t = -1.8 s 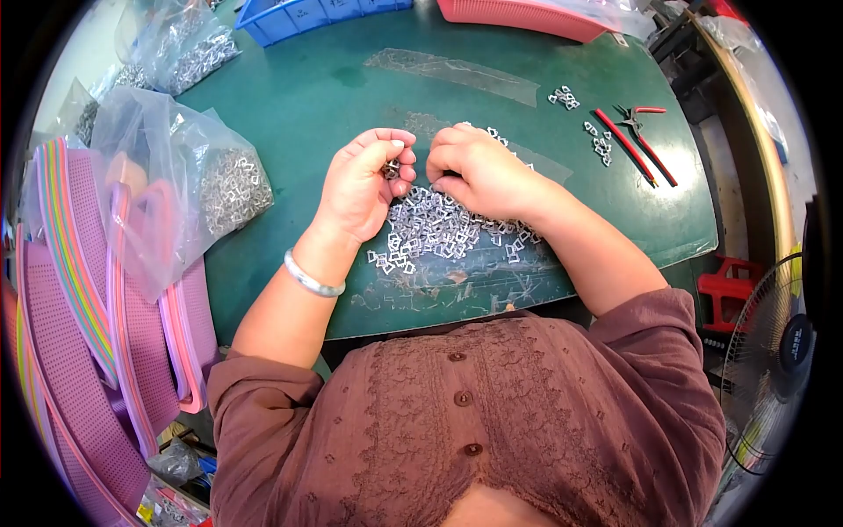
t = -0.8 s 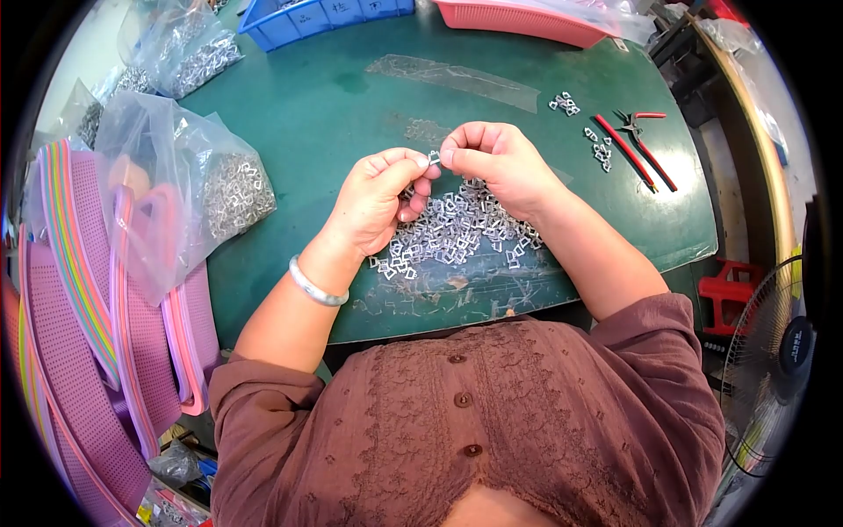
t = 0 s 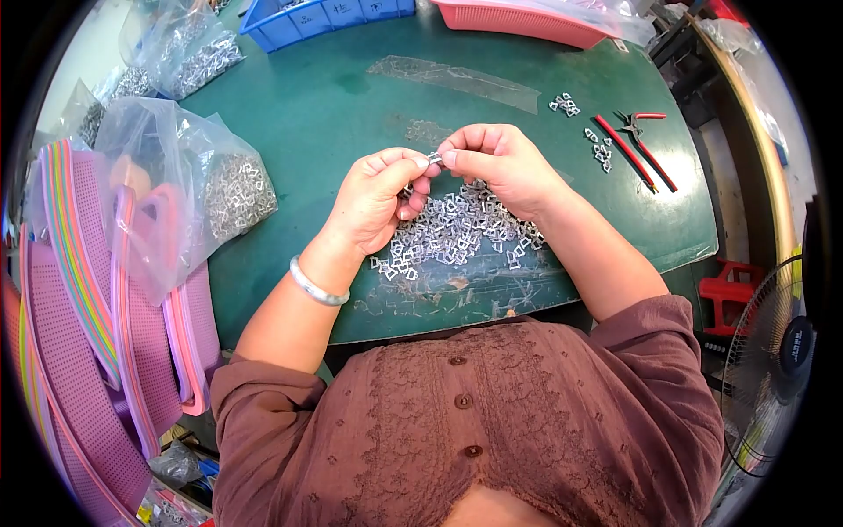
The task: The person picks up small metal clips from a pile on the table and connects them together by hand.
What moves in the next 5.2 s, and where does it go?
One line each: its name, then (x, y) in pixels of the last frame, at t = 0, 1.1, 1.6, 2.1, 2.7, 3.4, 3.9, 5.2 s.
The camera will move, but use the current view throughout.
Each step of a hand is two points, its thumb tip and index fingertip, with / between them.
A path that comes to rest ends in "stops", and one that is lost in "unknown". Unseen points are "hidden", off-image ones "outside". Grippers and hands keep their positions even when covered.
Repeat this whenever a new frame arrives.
handful of small metal clips: (406, 192) (408, 194) (400, 171) hidden hidden hidden hidden hidden
left hand: (424, 159)/(430, 168) (422, 156)/(427, 164) (398, 150)/(409, 146) (422, 161)/(429, 163) (428, 162)/(433, 170) (429, 162)/(432, 162) (425, 160)/(429, 156) (426, 160)/(435, 165)
right hand: (446, 158)/(440, 158) (450, 157)/(441, 156) (451, 205)/(447, 200) (451, 161)/(451, 162) (452, 156)/(448, 162) (451, 160)/(443, 160) (451, 159)/(444, 156) (445, 145)/(439, 152)

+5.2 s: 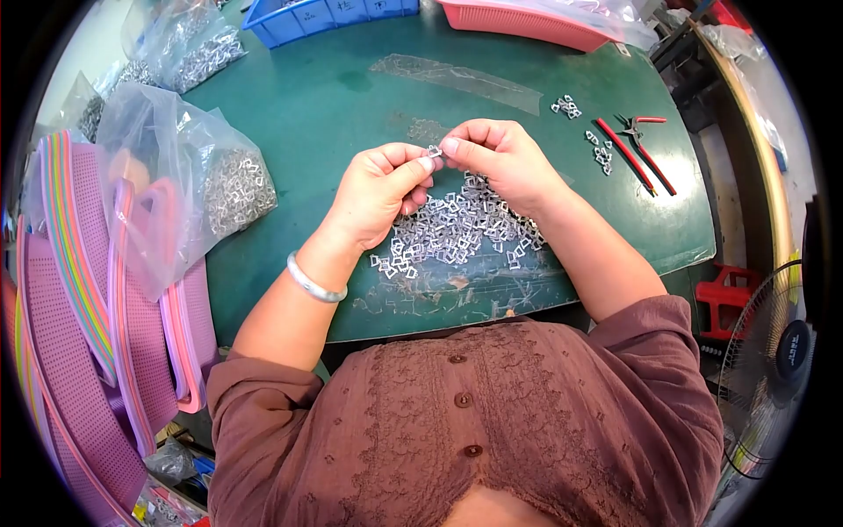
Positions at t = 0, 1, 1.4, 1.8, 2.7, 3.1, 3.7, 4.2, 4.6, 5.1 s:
handful of small metal clips: hidden (410, 183) (403, 168) (403, 179) (408, 195) (405, 183) (401, 167) (401, 180) (403, 182) (405, 185)
small silver metal clip: hidden hidden hidden (448, 190) (440, 163) (441, 167) (409, 160) hidden hidden hidden
left hand: (429, 158)/(437, 164) (420, 154)/(433, 159) (401, 147)/(408, 146) (416, 155)/(425, 153) (427, 159)/(432, 170) (431, 160)/(433, 164) (402, 149)/(413, 143) (413, 157)/(422, 151) (431, 165)/(432, 172) (425, 155)/(431, 162)
right hand: (449, 144)/(442, 151) (448, 152)/(441, 150) (462, 186)/(449, 181) (463, 185)/(463, 179) (452, 159)/(447, 165) (452, 165)/(447, 163) (448, 171)/(442, 165) (443, 163)/(441, 161) (445, 162)/(444, 157) (449, 148)/(444, 153)

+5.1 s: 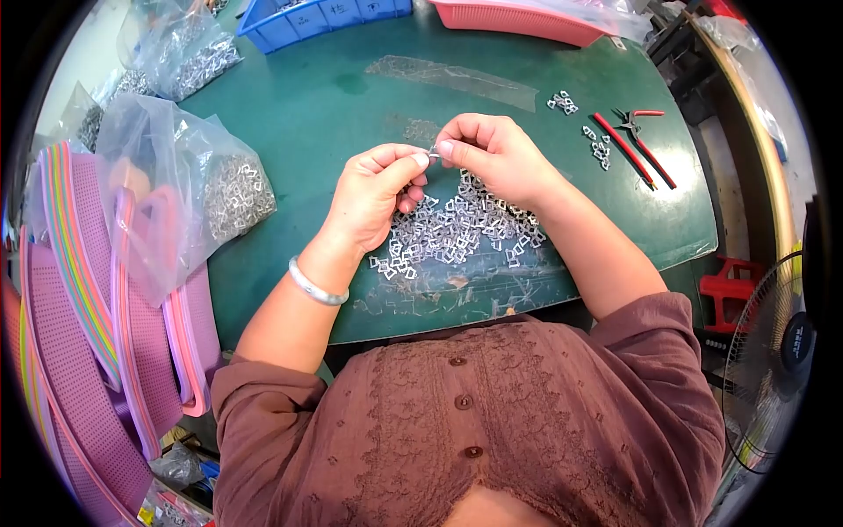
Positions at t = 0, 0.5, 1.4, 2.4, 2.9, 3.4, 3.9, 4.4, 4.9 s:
handful of small metal clips: (401, 186) (404, 189) hidden (411, 197) (409, 190) (410, 188) (406, 183) (400, 174) (391, 170)
small silver metal clip: hidden hidden hidden (435, 149) (428, 149) (432, 151) (433, 157) (413, 153) hidden
left hand: (420, 155)/(426, 163) (419, 155)/(425, 166) (420, 156)/(426, 156) (430, 164)/(437, 164) (424, 158)/(428, 162) (422, 160)/(432, 163) (414, 157)/(427, 160) (402, 149)/(410, 150) (392, 144)/(404, 144)
right hand: (443, 148)/(440, 153) (443, 147)/(437, 156) (445, 156)/(438, 153) (443, 143)/(444, 143) (444, 144)/(441, 148) (443, 145)/(441, 153) (443, 149)/(439, 151) (440, 161)/(435, 159) (441, 198)/(439, 193)

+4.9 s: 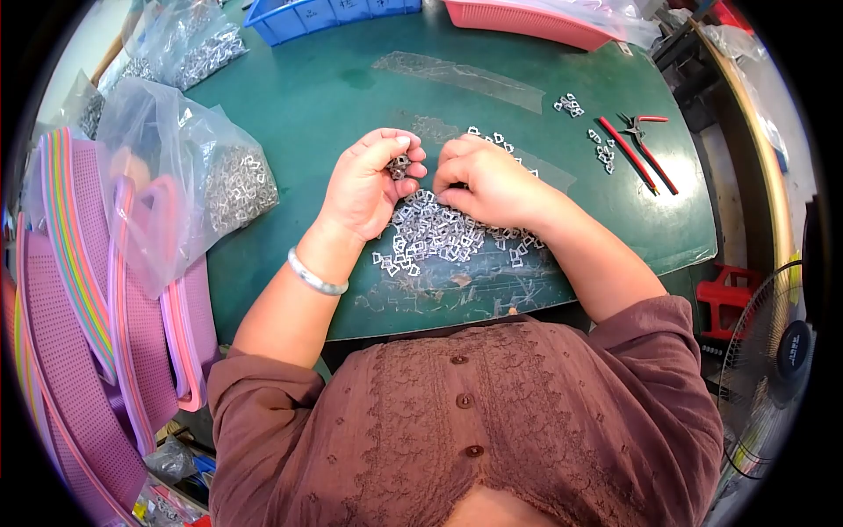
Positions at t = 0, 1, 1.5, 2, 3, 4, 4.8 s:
handful of small metal clips: (398, 166) (407, 175) (411, 179) (399, 158) (394, 171) hidden hidden
left hand: (400, 139)/(412, 140) (429, 153)/(435, 157) (422, 150)/(434, 155) (392, 137)/(405, 137) (406, 140)/(416, 142) (428, 156)/(429, 163) (431, 155)/(434, 158)
right hand: (447, 195)/(445, 191) (452, 150)/(448, 161) (454, 147)/(448, 149) (448, 169)/(439, 162) (431, 188)/(432, 182) (447, 159)/(444, 159) (451, 148)/(449, 160)

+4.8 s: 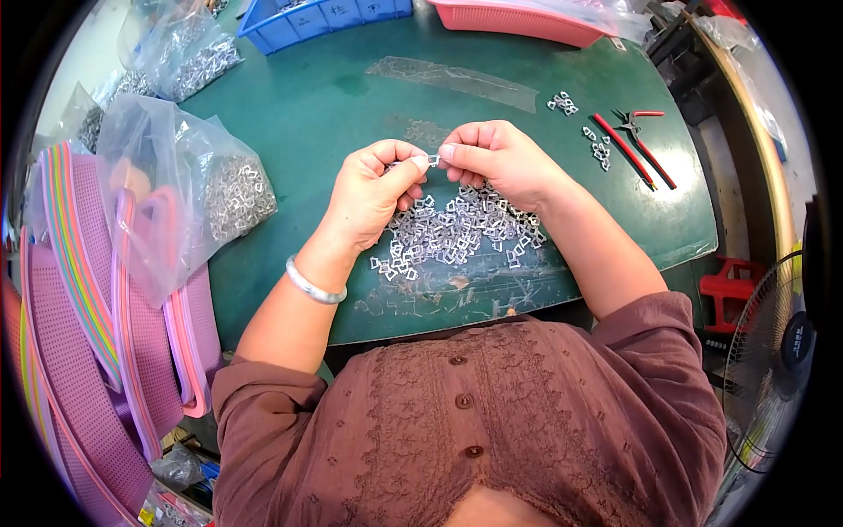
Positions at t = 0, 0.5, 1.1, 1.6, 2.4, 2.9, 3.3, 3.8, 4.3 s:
handful of small metal clips: hidden hidden (404, 184) (396, 176) (95, 189) hidden hidden hidden hidden
left hand: (424, 160)/(427, 162) (419, 157)/(427, 165) (413, 153)/(427, 162) (394, 146)/(397, 155) (88, 160)/(101, 136) (161, 179)/(150, 153) (384, 267)/(367, 203) (415, 231)/(409, 191) (419, 188)/(424, 173)
right hand: (443, 151)/(442, 164) (445, 149)/(442, 158) (445, 152)/(437, 152) (441, 162)/(439, 161) (439, 198)/(432, 184) (442, 234)/(425, 221) (458, 202)/(447, 190) (447, 203)/(438, 195) (460, 191)/(457, 184)

